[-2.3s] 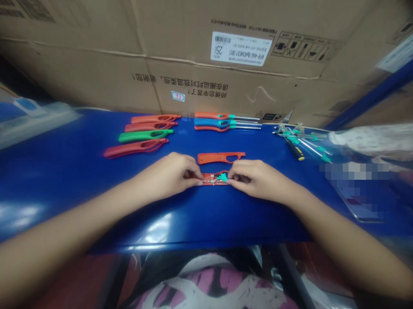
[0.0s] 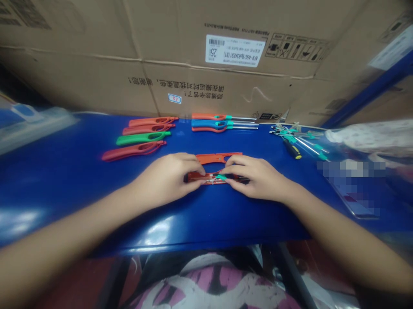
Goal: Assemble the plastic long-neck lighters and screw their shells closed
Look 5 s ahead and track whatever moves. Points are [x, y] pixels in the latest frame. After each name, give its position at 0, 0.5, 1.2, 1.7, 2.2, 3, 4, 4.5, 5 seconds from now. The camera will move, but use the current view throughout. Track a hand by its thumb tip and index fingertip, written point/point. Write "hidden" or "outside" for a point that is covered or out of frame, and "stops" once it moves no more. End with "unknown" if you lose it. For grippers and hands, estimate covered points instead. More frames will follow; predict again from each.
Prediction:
orange long-neck lighter body: [213, 179] [215, 178] [219, 176] [223, 174] [225, 175] [220, 175] stops
orange lighter shell half: [217, 158] [217, 158] [223, 156] [225, 150] [221, 163] [218, 172] stops
left hand: [204, 180]/[206, 179] [204, 182]/[204, 180] [207, 179]/[208, 178] [210, 175]/[215, 161] [207, 171]/[215, 158] [205, 181]/[210, 171] [207, 179]/[214, 170] stops
right hand: [229, 179]/[221, 176] [231, 168]/[224, 166] [238, 162]/[238, 162] [239, 151]/[240, 154] [234, 160]/[230, 158] [230, 180]/[227, 169] stops

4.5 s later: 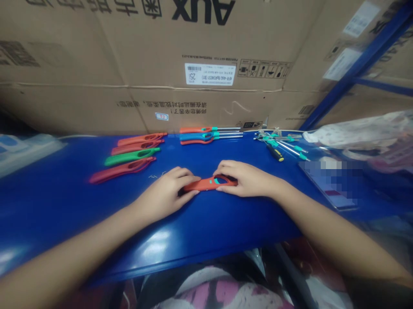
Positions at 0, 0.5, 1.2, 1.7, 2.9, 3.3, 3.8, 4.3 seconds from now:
left hand: [198, 190]/[203, 181] [198, 190]/[203, 180] [198, 191]/[202, 181] [195, 189]/[200, 178] [196, 186]/[199, 182] [198, 175]/[198, 183] [200, 194]/[204, 181] [201, 194]/[207, 185]
right hand: [219, 189]/[213, 180] [219, 189]/[214, 179] [217, 190]/[213, 178] [218, 187]/[213, 180] [221, 177]/[223, 174] [217, 181]/[210, 172] [217, 184]/[215, 184] [212, 186]/[215, 186]

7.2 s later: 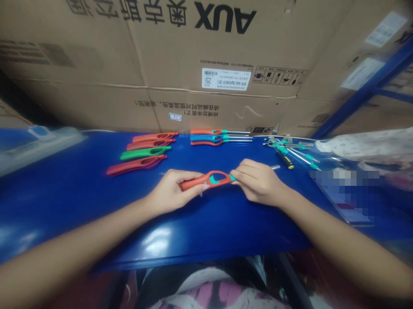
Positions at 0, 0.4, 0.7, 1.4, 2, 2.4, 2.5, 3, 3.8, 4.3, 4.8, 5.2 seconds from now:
orange long-neck lighter body: [212, 180] [214, 172] [212, 174] [211, 179] [217, 175] [216, 176] [216, 176] [216, 176] [219, 184] [220, 194] [216, 196] [223, 194]
orange lighter shell half: [208, 180] [211, 171] [208, 173] [207, 178] [213, 175] [213, 176] [212, 175] [212, 176] [216, 184] [218, 193] [214, 195] [221, 193]
black and yellow screwdriver: [284, 159] [284, 159] [284, 159] [284, 159] [284, 159] [284, 159] [284, 159] [282, 150] [279, 136] [199, 158] [178, 163] [195, 151]
small silver screw: hidden hidden hidden hidden hidden hidden hidden hidden hidden hidden [157, 174] [172, 164]
left hand: [208, 187]/[209, 183] [205, 180]/[209, 169] [206, 182]/[208, 167] [205, 186]/[209, 173] [199, 181]/[201, 169] [198, 180]/[200, 170] [198, 180]/[199, 172] [197, 183]/[198, 174] [201, 190]/[201, 185] [202, 201]/[206, 193] [202, 200]/[205, 194] [207, 201]/[210, 191]
right hand: [235, 181]/[228, 179] [237, 174]/[228, 168] [233, 175]/[228, 168] [229, 177]/[228, 175] [238, 175]/[238, 174] [238, 175]/[240, 174] [236, 173]/[243, 173] [278, 158]/[286, 148] [274, 128]/[278, 134] [202, 159]/[203, 155] [185, 166]/[183, 160] [211, 146]/[211, 144]

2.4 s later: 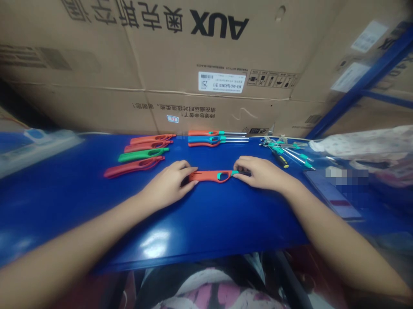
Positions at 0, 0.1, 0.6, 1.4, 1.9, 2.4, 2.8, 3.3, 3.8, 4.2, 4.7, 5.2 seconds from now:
orange long-neck lighter body: [214, 176] [213, 176] [214, 177] [217, 184] [218, 194] [214, 195] [220, 194] [223, 191] stops
orange lighter shell half: [210, 176] [210, 176] [210, 177] [214, 184] [216, 193] [212, 195] [219, 193] [222, 191] stops
black and yellow screwdriver: [279, 159] [279, 159] [277, 150] [273, 136] [198, 158] [179, 163] [198, 151] [236, 155] [232, 159] [237, 156] [234, 158] [236, 178]
small silver screw: hidden hidden hidden hidden hidden [156, 174] [170, 165] [214, 175] [208, 178] [205, 179] [203, 184] [207, 200]
left hand: [196, 181]/[198, 171] [196, 181]/[197, 173] [196, 184]/[196, 175] [199, 190]/[199, 185] [201, 201]/[204, 193] [201, 200]/[203, 194] [205, 201]/[208, 191] [204, 185]/[206, 169] [202, 186]/[208, 183] [203, 184]/[203, 184] [204, 187]/[205, 188] [208, 201]/[210, 205]
right hand: [236, 175]/[238, 174] [234, 173]/[240, 173] [274, 158]/[282, 148] [269, 129]/[273, 134] [199, 160]/[200, 155] [183, 167]/[181, 160] [208, 146]/[208, 144] [242, 136]/[243, 147] [238, 142]/[237, 150] [246, 136]/[244, 147] [244, 139]/[244, 147] [237, 172]/[238, 170]

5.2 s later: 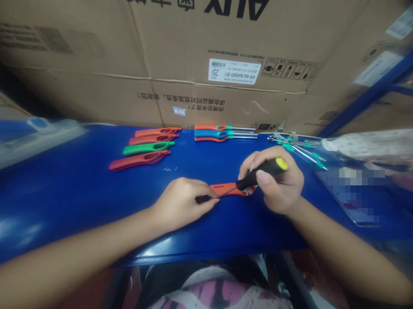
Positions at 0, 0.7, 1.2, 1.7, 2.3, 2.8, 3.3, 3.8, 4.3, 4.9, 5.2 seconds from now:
black and yellow screwdriver: [255, 177] [240, 169] [245, 162] [251, 160] [252, 159] [246, 162] [241, 166] [238, 168] [236, 168] [221, 157] [222, 159]
left hand: [217, 199]/[219, 203] [219, 203]/[221, 205] [219, 203]/[223, 192] [217, 195]/[219, 197] [215, 192]/[216, 193] [215, 200]/[219, 184] [214, 202]/[218, 187] stops
right hand: [257, 170]/[255, 168] [233, 187]/[242, 149] [237, 175]/[251, 138] [240, 173]/[261, 135] [243, 169]/[264, 129] [238, 172]/[254, 135] [233, 178]/[249, 143] [231, 181]/[243, 147] [230, 181]/[239, 144] [224, 161]/[210, 135] [228, 157]/[212, 135]

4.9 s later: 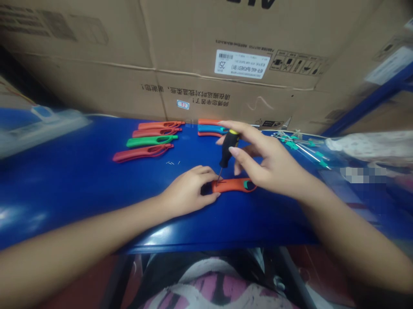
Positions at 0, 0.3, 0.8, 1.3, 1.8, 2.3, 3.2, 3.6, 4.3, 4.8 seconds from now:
black and yellow screwdriver: [227, 150] [228, 152] [230, 156] [231, 154] [232, 158] [231, 159] [235, 158] [237, 162] [237, 162] [233, 152]
right hand: [230, 155]/[217, 127] [235, 150]/[219, 127] [232, 152]/[220, 132] [235, 150]/[222, 127] [238, 153]/[222, 134] [232, 161]/[218, 139] [235, 159]/[227, 137] [238, 156]/[227, 139] [234, 162]/[222, 143] [241, 147]/[224, 130]

